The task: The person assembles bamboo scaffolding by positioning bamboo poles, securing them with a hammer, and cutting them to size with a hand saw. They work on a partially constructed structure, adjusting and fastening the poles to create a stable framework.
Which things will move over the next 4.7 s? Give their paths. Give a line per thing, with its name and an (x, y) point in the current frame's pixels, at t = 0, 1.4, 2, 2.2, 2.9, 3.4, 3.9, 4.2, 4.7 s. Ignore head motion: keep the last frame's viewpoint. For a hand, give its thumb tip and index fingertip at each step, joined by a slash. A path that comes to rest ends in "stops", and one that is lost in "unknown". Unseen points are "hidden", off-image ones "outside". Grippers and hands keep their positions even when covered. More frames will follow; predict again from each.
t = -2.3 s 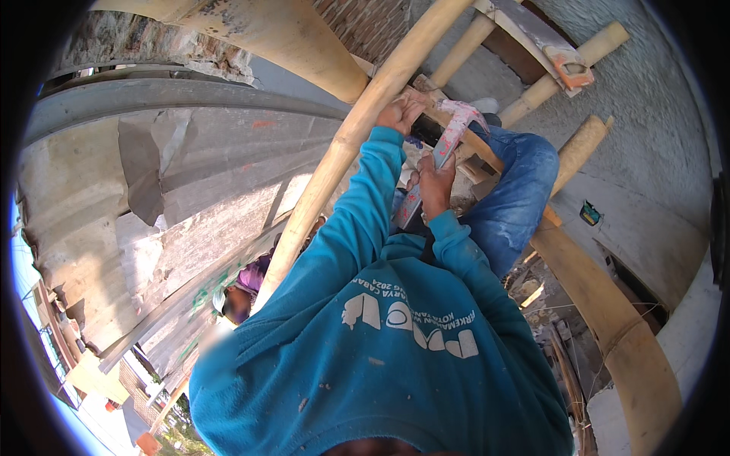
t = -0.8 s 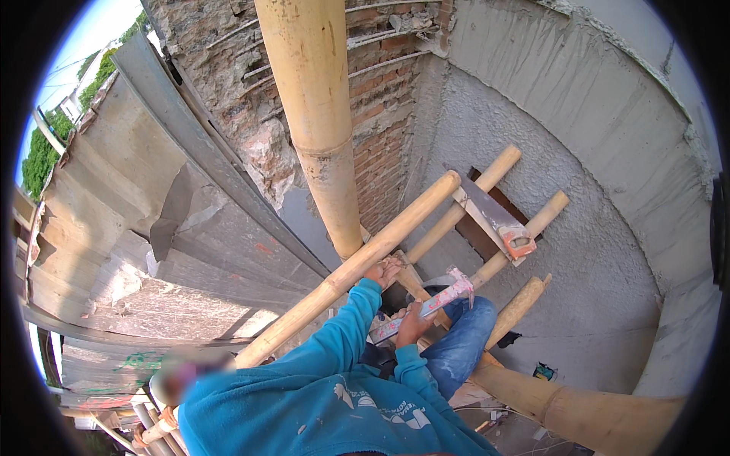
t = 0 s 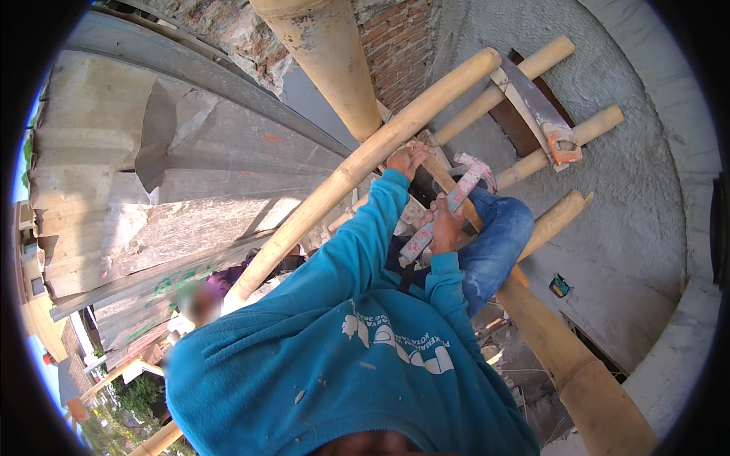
claw hammer with pink-stained metal handle: (449, 204) (436, 204) (460, 211) (506, 223) (427, 202) (430, 208) (475, 226) (402, 208) (432, 207)
left hand: (408, 139)/(416, 140) (405, 146)/(416, 147) (364, 180)/(344, 156) (367, 182)/(348, 163) (369, 181)/(350, 162) stops
right hand: (441, 196)/(445, 196) (422, 200)/(428, 197) (455, 199)/(459, 202) (499, 203)/(501, 208) (432, 194)/(435, 195) (438, 197)/(442, 198) (481, 205)/(480, 209) (403, 189)/(401, 192) (432, 188)/(433, 192)

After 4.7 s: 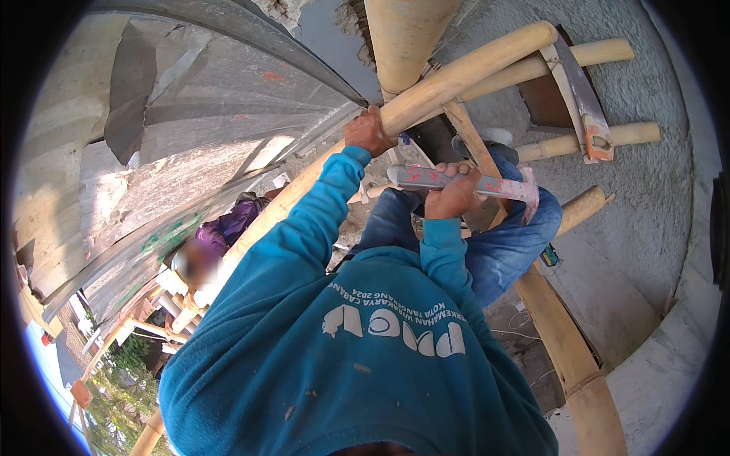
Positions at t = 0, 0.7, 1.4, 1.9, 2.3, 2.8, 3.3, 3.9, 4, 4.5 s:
claw hammer with pink-stained metal handle: (468, 182) (443, 158) (438, 162) (484, 150) (508, 160) (487, 179) (552, 222) (564, 248) (450, 167) (525, 220)
right hand: (471, 162)/(469, 165) (449, 139)/(452, 137) (455, 189)/(458, 168) (495, 174)/(496, 158) (478, 184)/(476, 191) (468, 175)/(455, 186) (532, 194)/(520, 198) (538, 204)/(525, 209) (451, 171)/(447, 174) (518, 193)/(508, 197)

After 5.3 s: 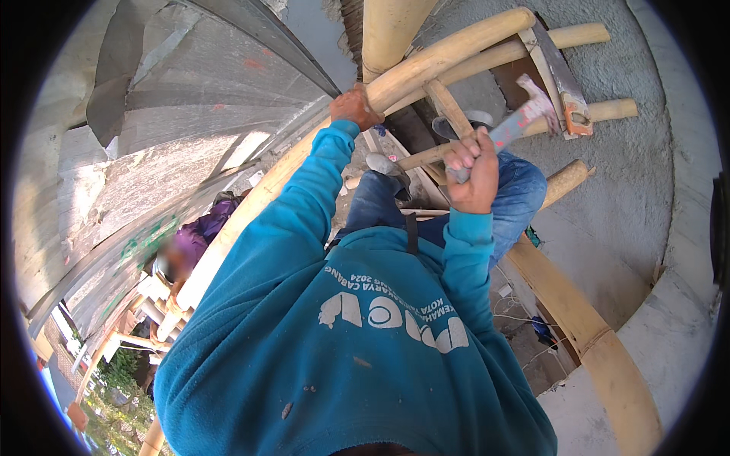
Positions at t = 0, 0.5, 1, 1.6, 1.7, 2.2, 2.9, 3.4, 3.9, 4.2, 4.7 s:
claw hammer with pink-stained metal handle: (506, 131) (453, 129) (421, 140) (529, 184) (528, 180) (496, 129) (448, 98) (462, 95) (505, 75) (511, 80) (513, 77)
left hand: (382, 124)/(361, 98) (381, 116)/(360, 91) (379, 119)/(358, 95) (374, 117)/(353, 89) (376, 117)/(352, 86) (385, 117)/(360, 94) (389, 111)/(366, 91) (398, 110)/(377, 87) (394, 111)/(374, 86) (401, 107)/(382, 84) (408, 98)/(394, 74)
right hand: (482, 132)/(478, 148) (434, 134)/(433, 146) (396, 146)/(395, 155) (493, 195)/(490, 203) (492, 193)/(489, 200) (471, 164)/(467, 175) (451, 139)/(455, 139) (461, 134)/(464, 141) (490, 109)/(496, 119) (499, 112)/(505, 121) (504, 99)/(511, 114)

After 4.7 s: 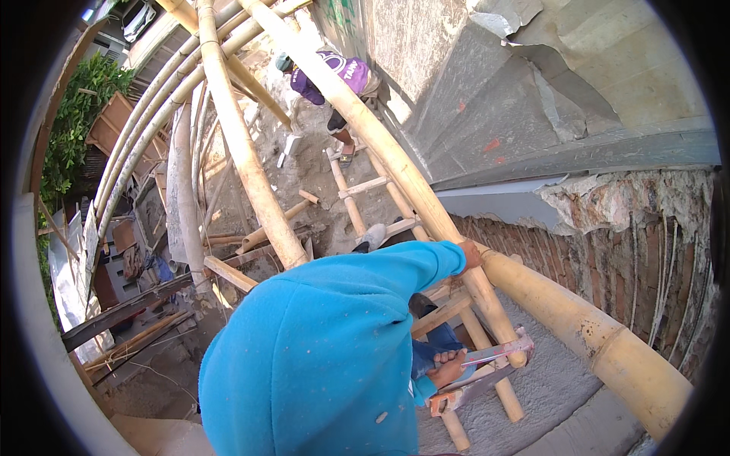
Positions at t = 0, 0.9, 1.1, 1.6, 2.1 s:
claw hammer with pink-stained metal handle: (484, 355) (488, 346) (492, 336) (495, 332) (499, 330)
left hand: (453, 274)/(472, 262) (458, 195)/(440, 159) (410, 137)/(365, 141) (411, 137)/(373, 145) (329, 140)/(293, 135)
right hand: (467, 349)/(456, 356) (476, 335)/(465, 342) (482, 325)/(471, 331) (485, 320)/(475, 328) (486, 318)/(476, 327)

